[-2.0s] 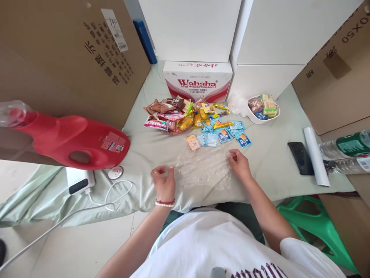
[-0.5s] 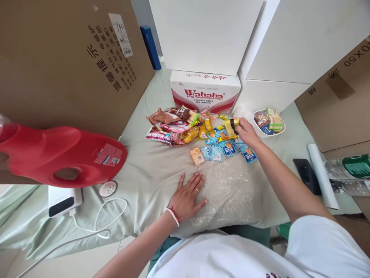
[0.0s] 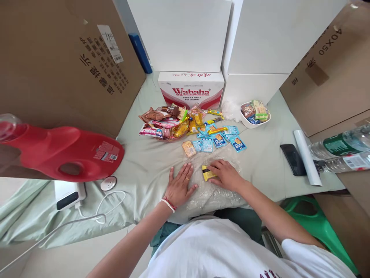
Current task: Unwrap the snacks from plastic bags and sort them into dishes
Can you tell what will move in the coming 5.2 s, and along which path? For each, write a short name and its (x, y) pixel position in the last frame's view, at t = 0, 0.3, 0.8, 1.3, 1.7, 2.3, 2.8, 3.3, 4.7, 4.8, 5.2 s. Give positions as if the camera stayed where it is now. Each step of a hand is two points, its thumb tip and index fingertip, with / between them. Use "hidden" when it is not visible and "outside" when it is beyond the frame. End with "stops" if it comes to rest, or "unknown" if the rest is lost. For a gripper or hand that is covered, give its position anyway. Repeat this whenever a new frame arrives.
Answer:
yellow snack packet with black stripe: (209, 173) (216, 170) (209, 171) (209, 171) (209, 171) (209, 171) (209, 171) (209, 171) (209, 171) (209, 171) hidden
dark blue snack packet: hidden hidden hidden (185, 117) (181, 114) (214, 130) (216, 125) stops
cream and red snack packet: hidden hidden hidden hidden hidden hidden hidden (217, 135) (210, 173) stops
right hand: (211, 177)/(207, 167) (221, 176)/(214, 168) (211, 129)/(209, 131) (182, 136)/(180, 135) (186, 115)/(184, 117) (217, 118)/(220, 121) (179, 115)/(176, 114) (211, 134)/(212, 129) (212, 178)/(206, 167) (212, 177)/(206, 167) (214, 180)/(212, 164)

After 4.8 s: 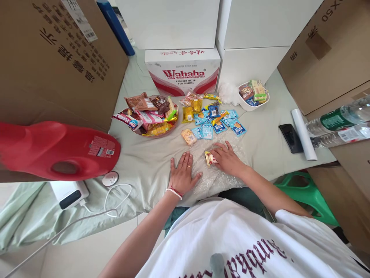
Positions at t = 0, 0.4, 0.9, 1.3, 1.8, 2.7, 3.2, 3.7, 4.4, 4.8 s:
clear plastic bag: (213, 175) (213, 175) (217, 171) (218, 175) (219, 175) (220, 172) (219, 173) (217, 171) stops
yellow snack packet with black stripe: (208, 159) hidden hidden hidden (212, 162) (211, 164) (211, 165) (212, 162) (215, 163) (212, 163)
cream and red snack packet: (212, 158) (212, 157) (214, 156) (212, 157) (216, 161) (223, 153) (215, 163) stops
left hand: (200, 172)/(193, 155) (193, 171)/(191, 156) (192, 184)/(196, 173) (195, 174)/(198, 168) (195, 176)/(199, 169) (193, 176)/(195, 164) (195, 174)/(199, 166) (201, 176)/(201, 164) (197, 177)/(194, 159) (196, 173)/(192, 157)
right hand: (214, 162)/(208, 153) (217, 164)/(214, 149) (235, 182)/(230, 182) (216, 164)/(213, 150) (218, 167)/(212, 156) (229, 158)/(221, 146) (216, 170)/(212, 157) (219, 165)/(215, 153) (222, 163)/(217, 154) (219, 166)/(213, 156)

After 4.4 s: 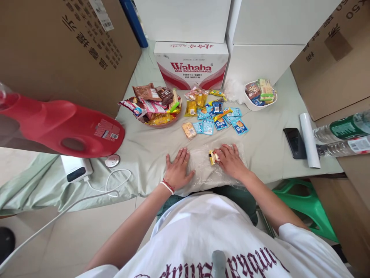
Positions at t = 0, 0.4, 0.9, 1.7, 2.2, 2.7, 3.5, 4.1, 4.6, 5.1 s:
clear plastic bag: (211, 167) (212, 166) (212, 166) (213, 154) (213, 152) (204, 154) (224, 160) (217, 154) (213, 155) (283, 81)
cream and red snack packet: (216, 157) (213, 157) (216, 157) (216, 157) (215, 156) (210, 154) (216, 152) (215, 152) (213, 155) (284, 81)
left hand: (193, 170)/(191, 153) (192, 166)/(190, 151) (186, 167)/(198, 163) (189, 155)/(188, 151) (194, 164)/(203, 156) (195, 154)/(197, 152) (217, 166)/(223, 159) (215, 167)/(224, 161) (180, 174)/(186, 166) (182, 173)/(186, 164)
right hand: (218, 160)/(215, 150) (215, 162)/(211, 152) (227, 182)/(224, 163) (233, 142)/(229, 136) (206, 132)/(208, 134) (211, 160)/(204, 156) (232, 156)/(226, 148) (221, 147)/(222, 148) (212, 159)/(208, 151) (289, 67)/(286, 66)

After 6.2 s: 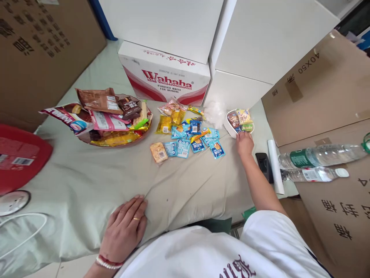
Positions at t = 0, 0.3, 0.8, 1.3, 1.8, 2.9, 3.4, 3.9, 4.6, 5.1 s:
clear plastic bag: (244, 117) (258, 122) (261, 120) (261, 133) (262, 127) hidden hidden hidden hidden hidden
cream and red snack packet: (244, 117) (258, 122) (261, 120) (261, 133) (262, 127) hidden hidden hidden hidden hidden
white dish of snacks: (239, 124) (252, 127) (254, 126) (252, 140) (257, 134) (263, 98) stops
red dish heaped with snacks: (108, 118) (108, 118) (108, 118) (108, 118) (108, 118) (108, 118) (108, 118) (112, 118) (138, 127) (239, 115)
left hand: (142, 212)/(150, 201) (143, 211)/(150, 200) (164, 199)/(176, 192) (235, 141)/(241, 124) (219, 131)/(221, 133) (210, 124)/(213, 119) (191, 146)/(195, 139) (127, 145)/(123, 135) (137, 163)/(147, 162) (226, 140)/(230, 142)
right hand: (238, 135)/(238, 137) (255, 141)/(254, 141) (258, 139)/(256, 139) (263, 154)/(260, 155) (262, 146)/(259, 147) unknown

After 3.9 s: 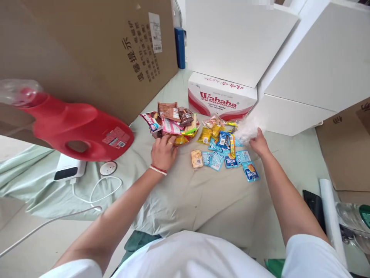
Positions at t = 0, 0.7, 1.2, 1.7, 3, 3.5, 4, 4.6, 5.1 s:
red dish heaped with snacks: (172, 124) (188, 135) (284, 141) (287, 145) (284, 150) stops
clear plastic bag: hidden hidden hidden hidden (226, 211) (221, 213) (216, 211) (214, 205) (222, 214)
left hand: (176, 146)/(176, 138) (181, 164)/(187, 165) (265, 164)/(269, 166) (264, 155)/(274, 150) (223, 208)/(221, 201) (206, 199)/(207, 198) (199, 191)/(197, 190) (197, 205)/(204, 203) (198, 203)/(193, 205)

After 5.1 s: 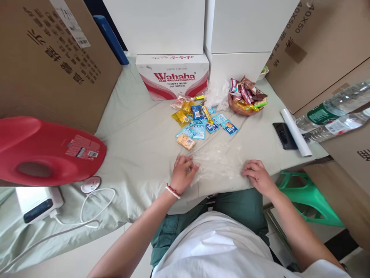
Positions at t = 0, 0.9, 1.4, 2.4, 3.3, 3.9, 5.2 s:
clear plastic bag: (219, 164) (215, 169) (215, 169) (212, 164) (199, 159) (208, 163) (227, 128)
orange snack packet: (186, 141) (189, 140) (211, 149) (211, 163) (200, 160) hidden (227, 128)
left hand: (197, 168)/(193, 172) (201, 179)/(201, 165) (204, 180)/(193, 160) (189, 169)/(189, 175) (188, 153)/(183, 150) (203, 164)/(208, 161) (181, 188)/(187, 178)
right hand: (248, 173)/(241, 176) (181, 141)/(185, 137) (209, 157)/(205, 144) (230, 156)/(226, 154) (204, 154)/(198, 157) (209, 172)/(201, 172) (229, 130)/(225, 128)

